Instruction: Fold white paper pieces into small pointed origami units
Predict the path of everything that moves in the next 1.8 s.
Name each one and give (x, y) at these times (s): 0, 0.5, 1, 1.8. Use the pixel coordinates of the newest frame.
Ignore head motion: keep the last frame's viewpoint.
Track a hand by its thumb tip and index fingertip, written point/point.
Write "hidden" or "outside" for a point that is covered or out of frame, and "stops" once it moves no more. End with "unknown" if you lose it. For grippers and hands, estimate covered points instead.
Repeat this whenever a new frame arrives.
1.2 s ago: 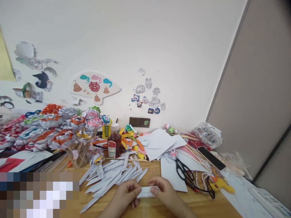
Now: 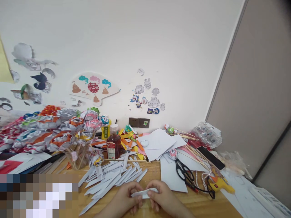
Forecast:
left hand: (146, 196)/(143, 195) (145, 195)/(141, 193) (146, 191)/(143, 195) (140, 182)/(141, 188)

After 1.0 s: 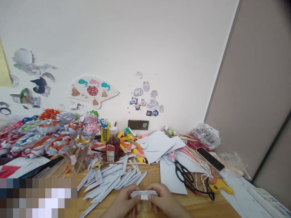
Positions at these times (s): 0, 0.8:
left hand: (145, 194)/(142, 199) (140, 185)/(140, 192)

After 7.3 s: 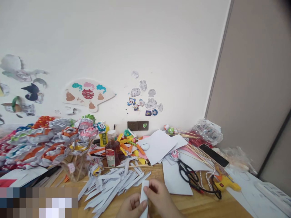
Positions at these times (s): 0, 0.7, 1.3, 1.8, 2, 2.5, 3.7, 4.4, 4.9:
folded white paper piece: (144, 198) (145, 198) (145, 199) (145, 200) (145, 200) (146, 203) (147, 207) (152, 198) (148, 193)
right hand: (145, 187)/(148, 193) (145, 186)/(151, 193) (145, 186)/(151, 195) (146, 185)/(151, 195) (145, 186)/(150, 195) (143, 188)/(148, 196) (146, 185)/(151, 196) (153, 176)/(153, 183) (146, 183)/(147, 187)

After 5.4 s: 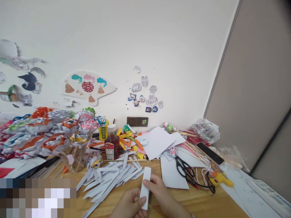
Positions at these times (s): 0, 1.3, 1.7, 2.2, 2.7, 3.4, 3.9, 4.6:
folded white paper piece: (145, 188) (149, 193) (137, 176) (133, 178) (138, 178) (140, 181) (140, 178) (138, 179)
left hand: (148, 194)/(143, 202) (151, 201)/(143, 205) (133, 174)/(133, 177) (135, 174)/(133, 184) (138, 178)/(137, 188) (138, 180)/(137, 192) (146, 188)/(144, 190) (146, 192)/(144, 195)
right hand: (143, 180)/(145, 184) (150, 171)/(151, 180) (146, 175)/(147, 186) (136, 190)/(139, 197) (137, 188)/(141, 194) (139, 189)/(138, 191) (142, 180)/(143, 193) (140, 185)/(144, 193)

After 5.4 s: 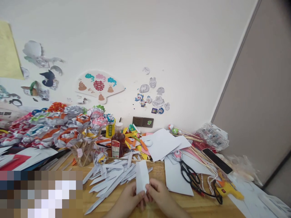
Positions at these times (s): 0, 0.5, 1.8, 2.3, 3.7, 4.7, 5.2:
folded white paper piece: (142, 178) (143, 179) (142, 190) (143, 194) (142, 199) stops
left hand: (150, 191)/(148, 195) (151, 191)/(147, 194) (144, 181)/(142, 186) (144, 182)/(143, 186) (141, 177)/(139, 187) stops
right hand: (145, 184)/(146, 195) (144, 186)/(144, 196) (147, 190)/(150, 201) (147, 186)/(144, 174) (147, 190)/(138, 181) (149, 192)/(138, 181) (148, 190)/(138, 180)

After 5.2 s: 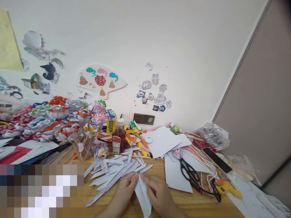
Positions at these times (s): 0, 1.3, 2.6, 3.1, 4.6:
folded white paper piece: (143, 195) (144, 188) (142, 188) (144, 191) (142, 196)
right hand: (148, 185)/(138, 175) (151, 174)/(147, 172) (146, 180)/(143, 171) (148, 182)/(142, 171) (149, 189)/(138, 178)

